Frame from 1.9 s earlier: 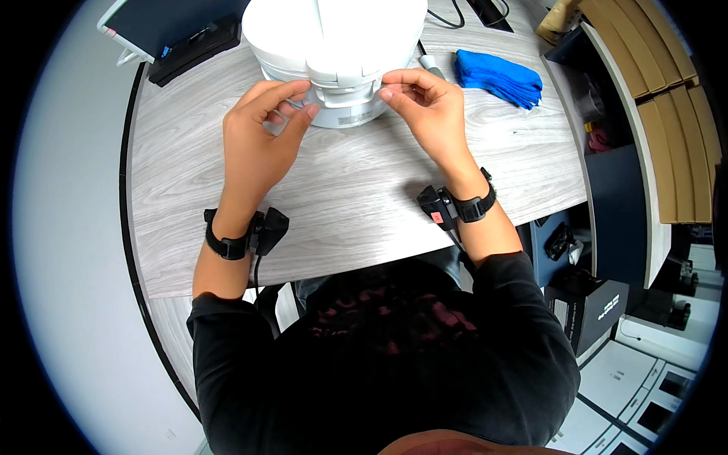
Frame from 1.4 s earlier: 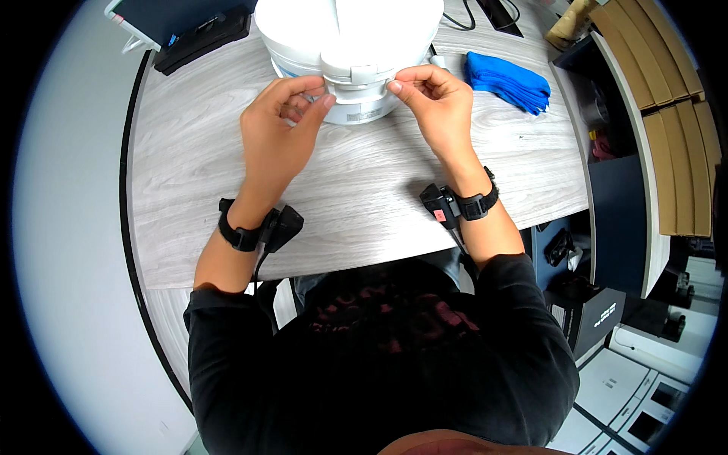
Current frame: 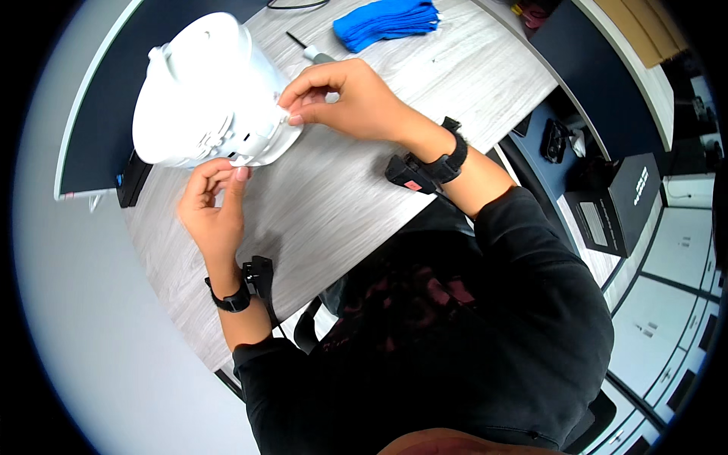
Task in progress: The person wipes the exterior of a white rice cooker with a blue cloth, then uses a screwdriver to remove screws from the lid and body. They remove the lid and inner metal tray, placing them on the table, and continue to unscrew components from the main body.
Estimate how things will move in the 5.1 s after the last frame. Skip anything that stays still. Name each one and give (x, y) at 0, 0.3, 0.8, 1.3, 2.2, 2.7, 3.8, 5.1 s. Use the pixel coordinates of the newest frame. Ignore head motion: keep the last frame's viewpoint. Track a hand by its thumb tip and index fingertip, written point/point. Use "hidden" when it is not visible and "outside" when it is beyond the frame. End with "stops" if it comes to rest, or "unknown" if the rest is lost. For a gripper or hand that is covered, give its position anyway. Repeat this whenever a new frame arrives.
white rice cooker body: (245, 114) (245, 114) (245, 114) (245, 114) (248, 110) (247, 120) (242, 137) (220, 141)
white rice cooker lid: (191, 89) (191, 89) (191, 89) (191, 89) (190, 92) (198, 88) (207, 87) (207, 93)
small white plastic hinge cover: (262, 139) (360, 90) (391, 54) (387, 41) (407, 39) stops
left hand: (240, 171)/(232, 163) (340, 121)/(329, 92) (402, 75)/(368, 39) (402, 81)/(377, 44) (250, 109)/(193, 89) (225, 135)/(180, 108) (194, 165)/(142, 137) (191, 166)/(146, 132)
right hand: (288, 123)/(281, 111) (387, 82)/(382, 73) (411, 59)/(406, 58) (407, 53)/(401, 53) (261, 60)/outside (274, 45)/outside (291, 64)/(245, 4) (283, 62)/outside

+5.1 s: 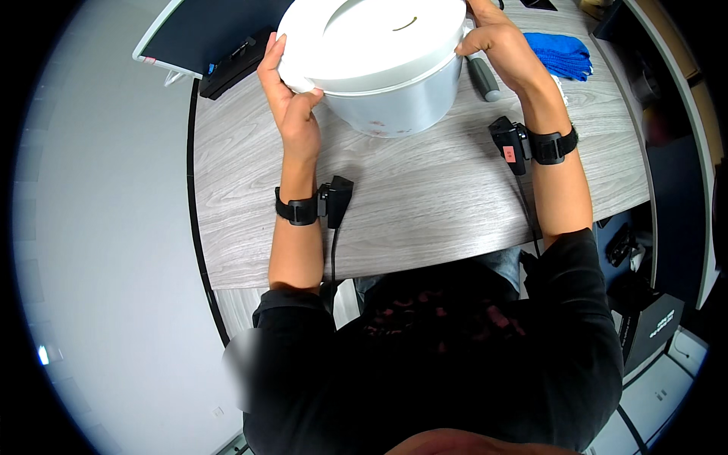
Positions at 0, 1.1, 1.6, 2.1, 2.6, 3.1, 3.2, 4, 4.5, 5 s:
white rice cooker lid: (371, 34) (371, 30) (369, 28) (372, 20) (345, 9) (178, 127) (193, 145) (245, 169) (236, 175) (236, 175)
left hand: (317, 94)/(282, 35) (319, 87)/(282, 32) (333, 82)/(279, 32) (332, 79)/(278, 30) (289, 78)/(243, 30) (147, 180)/(170, 151) (168, 185)/(182, 170) (227, 192)/(225, 189) (216, 201)/(197, 196) (343, 192)/(346, 156)
right hand: (464, 53)/outside (458, 50)/outside (457, 54)/outside (458, 47)/outside (431, 29)/outside (212, 97)/(180, 48) (218, 113)/(189, 75) (272, 134)/(264, 116) (297, 154)/(286, 131) (423, 140)/(424, 133)

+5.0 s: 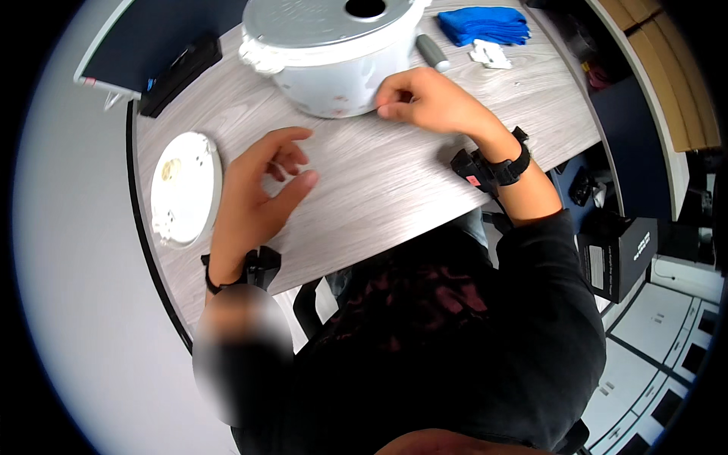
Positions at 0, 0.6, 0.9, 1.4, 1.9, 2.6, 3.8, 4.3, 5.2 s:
gray-handled screwdriver: (430, 50) (423, 45) (461, 36) (451, 33) outside outside outside outside outside
left hand: (310, 178)/(308, 138) (403, 142)/(401, 107) (402, 134)/(405, 99) (416, 109)/(420, 108) (343, 9)/(351, 5) (339, 23)/(340, 8) (341, 14)/(350, 17) (347, 23)/(331, 26) (352, 11)/(354, 3)
right hand: (382, 114)/(380, 107) (427, 67)/(438, 40) (471, 37)/(475, 27) outside outside outside outside outside outside

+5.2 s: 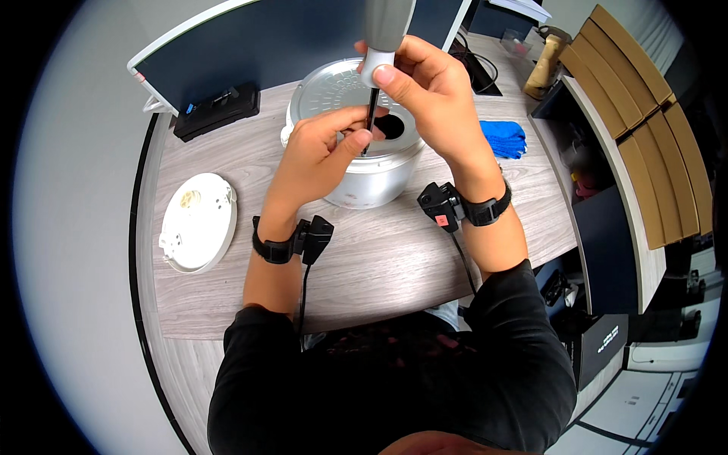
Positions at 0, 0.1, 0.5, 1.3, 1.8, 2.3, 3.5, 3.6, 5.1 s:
gray-handled screwdriver: (383, 40) (386, 40) (379, 38) (385, 39) (391, 41) (382, 44) (535, 153) (537, 155) (465, 146)
small metal screw: (365, 155) (364, 155) hidden hidden hidden (363, 153) (447, 187) (451, 186) hidden
left hand: (376, 133)/(379, 124) (370, 134)/(380, 122) (371, 142)/(362, 133) (372, 141)/(369, 130) (374, 144)/(366, 140) (357, 159)/(377, 122) (442, 192)/(455, 177) (452, 193)/(463, 181) (405, 201)/(411, 195)
right hand: (369, 70)/(367, 62) (377, 66)/(366, 56) (356, 76)/(356, 48) (355, 78)/(363, 39) (348, 79)/(359, 42) (358, 66)/(362, 38) (532, 149)/(531, 138) (540, 155)/(540, 146) (440, 166)/(457, 153)

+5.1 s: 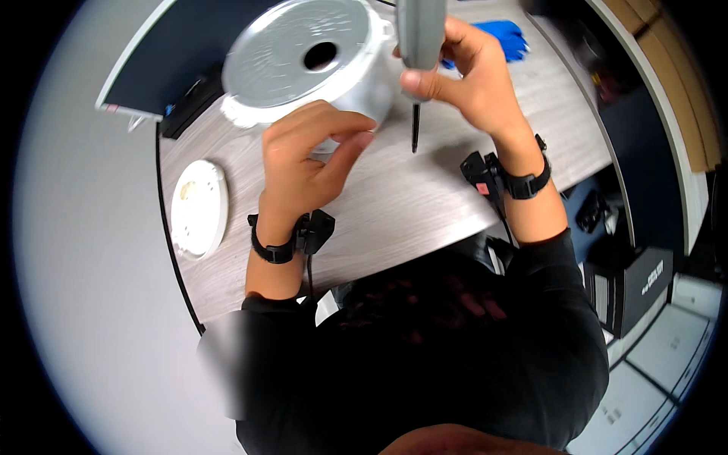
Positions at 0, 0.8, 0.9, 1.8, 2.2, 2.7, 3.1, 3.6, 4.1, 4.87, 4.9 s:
white rice cooker body: (316, 74) (306, 86) (305, 87) (330, 82) stops
gray-handled screwdriver: (419, 51) (334, 58) (343, 48) outside outside outside outside outside outside outside outside
left hand: (366, 134)/(367, 126) (267, 134)/(254, 95) (279, 140)/(262, 98) (329, 91)/(331, 76) (326, 75)/(333, 67) (327, 78)/(332, 71) (331, 80)/(326, 79) (332, 75)/(340, 68) stops
right hand: (393, 82)/(413, 63) (321, 105)/(337, 79) (328, 95)/(343, 71) outside outside outside outside (276, 2)/outside outside outside outside

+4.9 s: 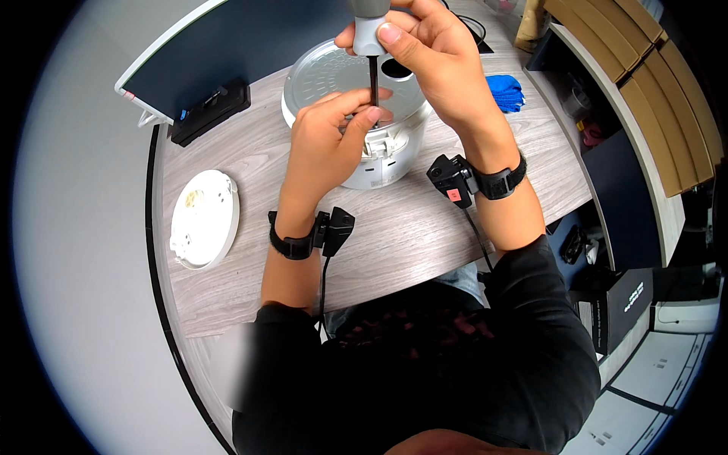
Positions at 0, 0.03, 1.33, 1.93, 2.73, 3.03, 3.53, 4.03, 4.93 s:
gray-handled screwdriver: (369, 20) (368, 21) (378, 19) (374, 19) (419, 29) (501, 89) (552, 137) (552, 139) (428, 92)
small metal screw: (375, 127) (375, 128) (377, 126) (377, 126) (378, 122) (422, 163) (473, 162) (472, 167) hidden
left hand: (380, 111)/(382, 101) (379, 111)/(383, 102) (381, 113)/(379, 106) (379, 127)/(383, 100) (379, 126)/(387, 100) (427, 166)/(443, 147) (484, 162)/(480, 159) (487, 159)/(484, 159) (365, 183)/(375, 157)
right hand: (373, 30)/(366, 7) (372, 31)/(366, 8) (369, 18)/outside (372, 26)/outside (433, 11)/(414, 0) (515, 84)/(497, 67) (555, 134)/(548, 129) (548, 140)/(544, 137) (412, 122)/(412, 102)

